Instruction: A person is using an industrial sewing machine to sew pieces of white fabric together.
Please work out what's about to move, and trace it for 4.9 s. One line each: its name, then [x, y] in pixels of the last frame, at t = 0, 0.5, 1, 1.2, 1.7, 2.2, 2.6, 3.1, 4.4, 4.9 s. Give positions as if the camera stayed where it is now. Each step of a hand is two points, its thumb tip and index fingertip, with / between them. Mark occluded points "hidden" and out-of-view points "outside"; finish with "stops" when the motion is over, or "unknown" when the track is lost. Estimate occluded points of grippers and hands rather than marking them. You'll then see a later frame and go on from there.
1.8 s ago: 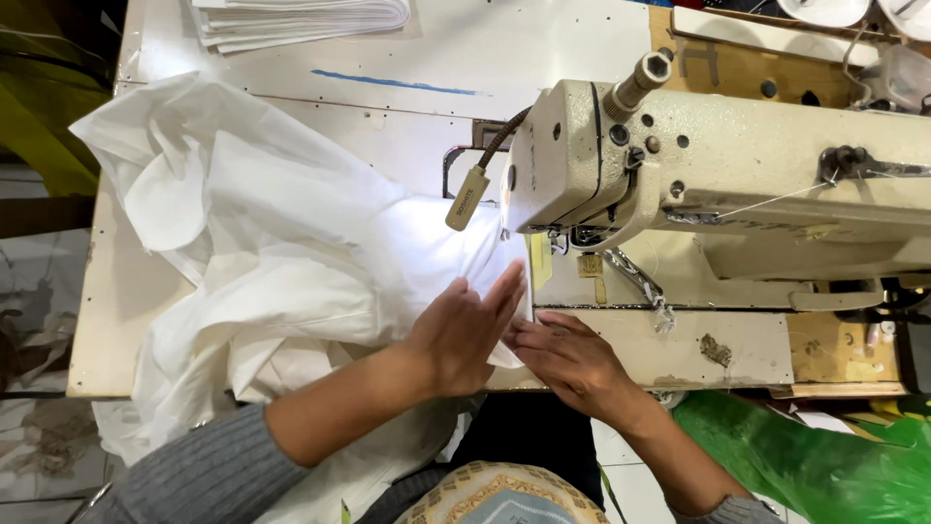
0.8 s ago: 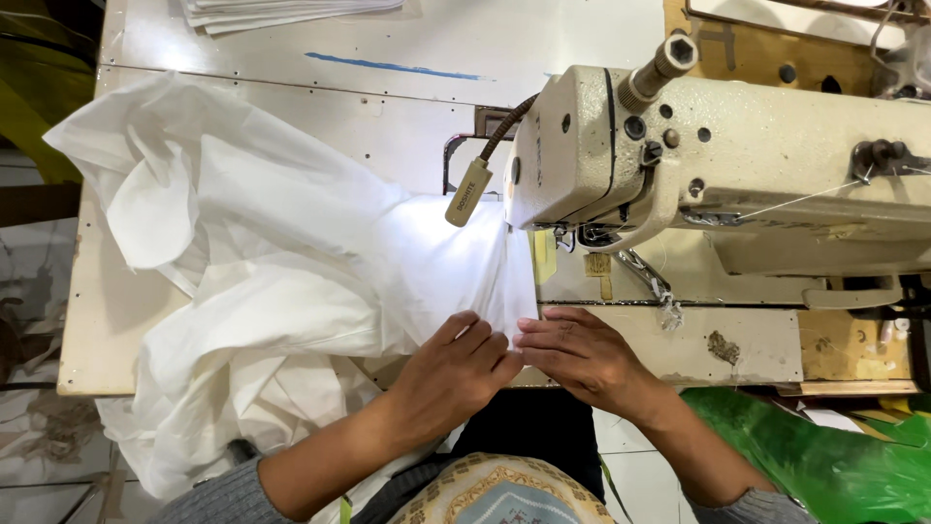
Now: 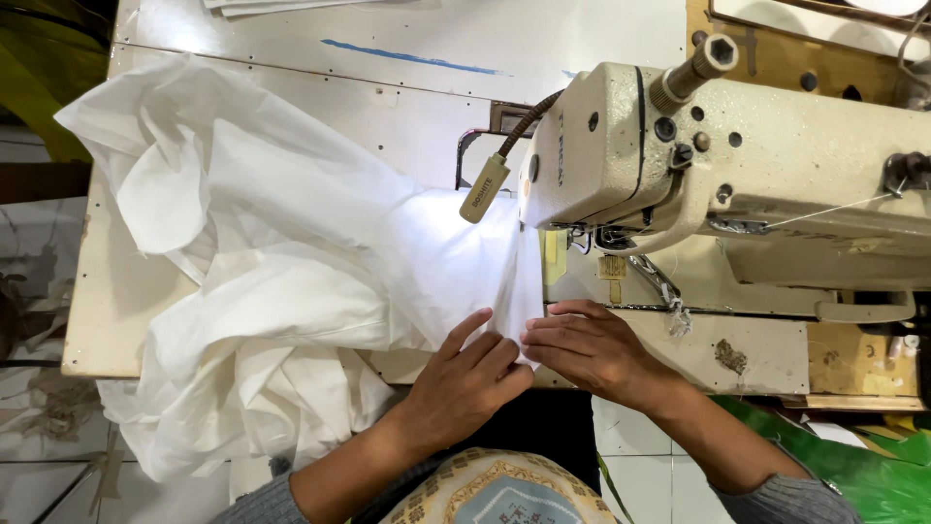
white fabric garment: [291, 255] [292, 257] [289, 260] [291, 262] [289, 260] [291, 252] [296, 245] [292, 241] [292, 228] [288, 229]
left hand: [514, 356]/[514, 372] [509, 358]/[522, 355] [505, 357]/[526, 357] [507, 358]/[526, 358] [509, 361]/[526, 358] [538, 350]/[530, 317] [515, 307]/[545, 262] [523, 316]/[532, 262] [519, 310]/[526, 278] [512, 315]/[520, 286]
right hand: [534, 351]/[527, 349] [540, 330]/[516, 326] [517, 323]/[525, 328] [514, 321]/[530, 329] [521, 323]/[515, 331] [539, 354]/[523, 340] [536, 352]/[515, 338] [547, 351]/[522, 331] [546, 341]/[524, 319] [546, 340]/[522, 317]

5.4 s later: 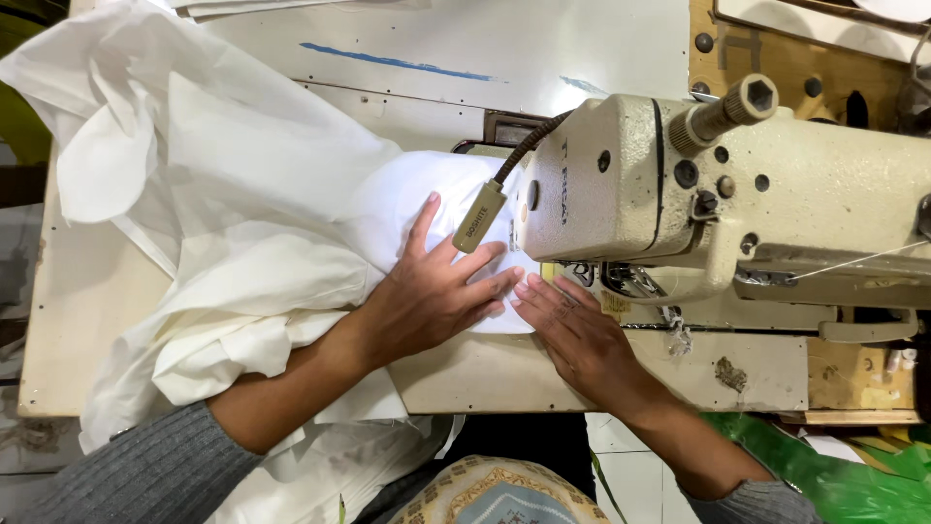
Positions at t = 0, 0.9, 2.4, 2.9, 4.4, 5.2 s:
white fabric garment: [259, 236] [257, 246] [275, 277] [273, 279] [272, 286] [269, 292]
left hand: [505, 301]/[513, 274] [456, 223]/[460, 213] [473, 377]/[511, 357] [513, 376]/[513, 380] [512, 379]/[524, 365] [513, 384]/[524, 373]
right hand: [537, 327]/[513, 304] [515, 313]/[515, 303] [527, 383]/[517, 381] [524, 357]/[516, 351] [536, 323]/[518, 322] [511, 325]/[521, 331]

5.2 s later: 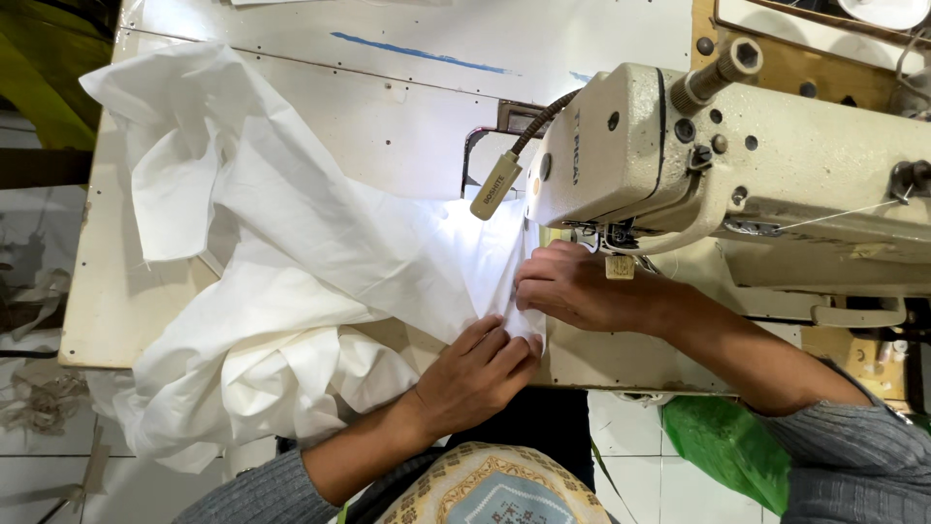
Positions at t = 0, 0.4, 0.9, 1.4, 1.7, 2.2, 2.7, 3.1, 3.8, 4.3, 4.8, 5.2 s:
white fabric garment: [300, 259] [299, 259] [299, 261] [299, 262] [300, 261] [300, 257] [300, 249] [300, 252] [296, 246] [293, 238] [286, 225] [285, 217]
left hand: [525, 352]/[535, 343] [525, 352]/[539, 341] [526, 354]/[542, 342] [526, 356]/[540, 342] [531, 360]/[540, 348] [543, 348]/[526, 325] [518, 342]/[510, 325] [524, 350]/[521, 319] [522, 364]/[532, 298] [511, 353]/[522, 302] [506, 322]/[519, 275] [508, 292]/[519, 244]
right hand: [523, 302]/[532, 308] [537, 294]/[530, 311] [530, 299]/[533, 316] [522, 303]/[527, 314] [527, 313]/[521, 317] [544, 347]/[527, 328] [550, 344]/[525, 329] [551, 341]/[526, 328] [545, 351]/[529, 331] [541, 348]/[523, 328] [539, 321]/[524, 303] [535, 291]/[524, 274]

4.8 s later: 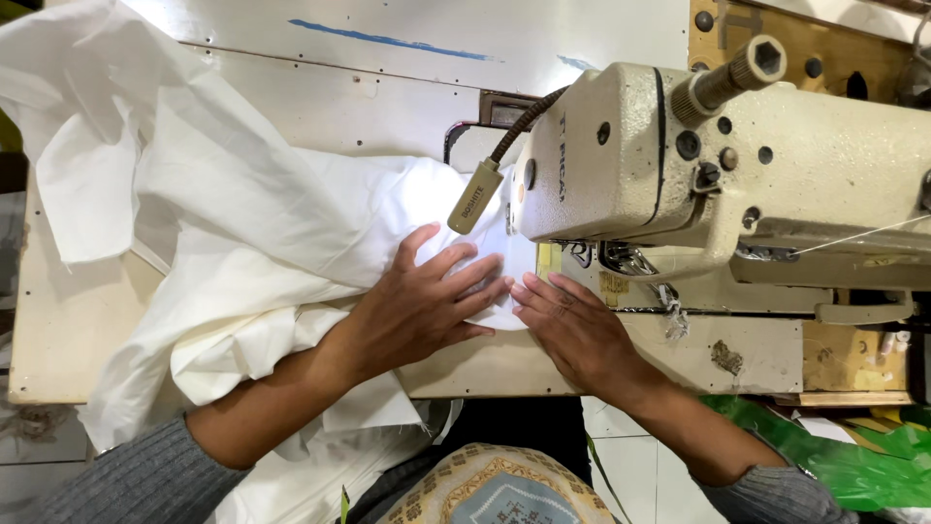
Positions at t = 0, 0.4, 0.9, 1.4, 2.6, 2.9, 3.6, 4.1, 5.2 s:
white fabric garment: [250, 242] [248, 232] [253, 231] [235, 243] [278, 282] [273, 295] [273, 312] [267, 303] [273, 311]
left hand: [495, 334]/[507, 283] [495, 302]/[506, 251] [469, 245]/[487, 219] [417, 192]/[432, 183] [465, 352]/[474, 330] [465, 354]/[493, 333] [520, 369]/[513, 356] [529, 380]/[539, 276] [518, 372]/[529, 351]
right hand: [529, 331]/[513, 312] [524, 299]/[512, 282] [516, 289]/[511, 277] [522, 319]/[525, 314] [518, 357]/[513, 346] [535, 362]/[524, 356] [531, 357]/[522, 348] [534, 357]/[522, 349] [530, 310]/[511, 312]

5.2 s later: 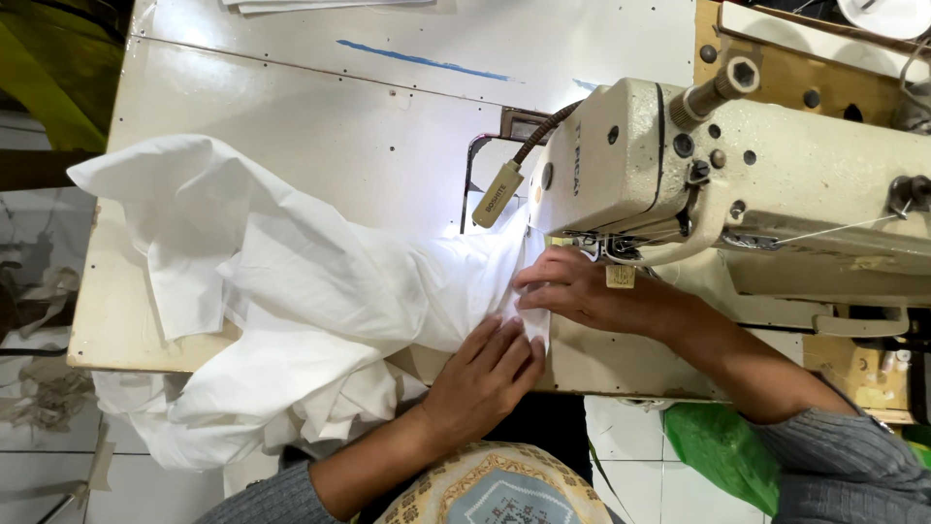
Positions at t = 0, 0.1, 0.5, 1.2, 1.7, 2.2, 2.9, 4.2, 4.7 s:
white fabric garment: [305, 291] [304, 289] [305, 291] [302, 290] [294, 268] [300, 271] [294, 262] [297, 283] [297, 292]
left hand: [527, 359]/[538, 341] [526, 361]/[537, 341] [524, 362]/[538, 343] [541, 366]/[532, 356] [552, 351]/[550, 274] [526, 369]/[535, 309] [518, 333]/[527, 293] [447, 209]/[464, 201] [432, 290]/[444, 282]
right hand: [540, 304]/[522, 306] [537, 304]/[526, 306] [526, 301]/[539, 313] [539, 341]/[522, 319] [551, 350]/[533, 332] [555, 352]/[528, 326] [552, 332]/[526, 307] [535, 286]/[532, 274] [514, 318]/[510, 315]

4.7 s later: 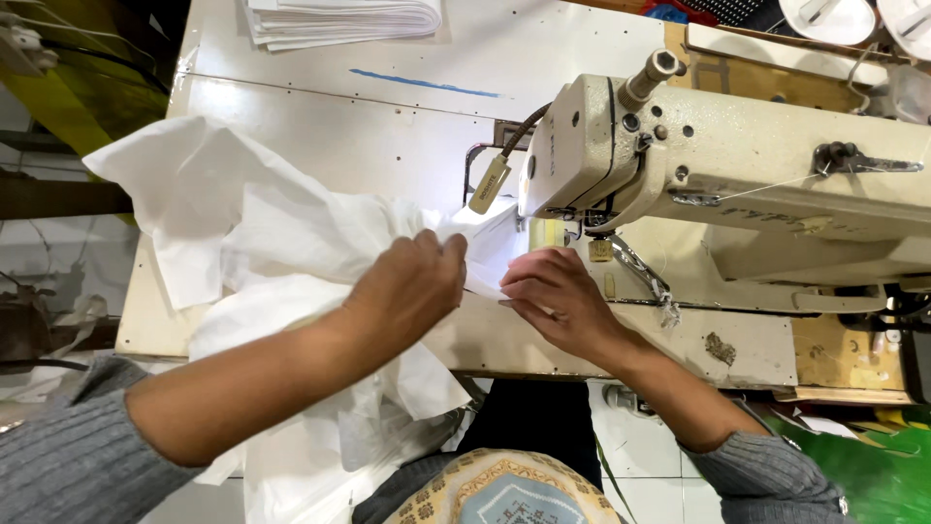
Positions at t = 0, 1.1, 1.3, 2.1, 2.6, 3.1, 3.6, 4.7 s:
white fabric garment: [313, 279] [335, 303] [336, 305] [336, 310] [336, 306] [332, 297] [335, 290] [326, 268]
left hand: [432, 276]/[443, 269] [492, 363]/[492, 366] [500, 361]/[498, 363] [520, 365]/[516, 363] [526, 362]/[519, 361] [524, 353]/[519, 287] [524, 349]/[540, 264] [511, 315]/[517, 264]
right hand: [508, 301]/[504, 298] [509, 271]/[513, 273] [506, 277]/[515, 281] [503, 294]/[514, 288] [517, 333]/[504, 308] [531, 335]/[518, 310] [540, 335]/[521, 311] [534, 302]/[513, 276]

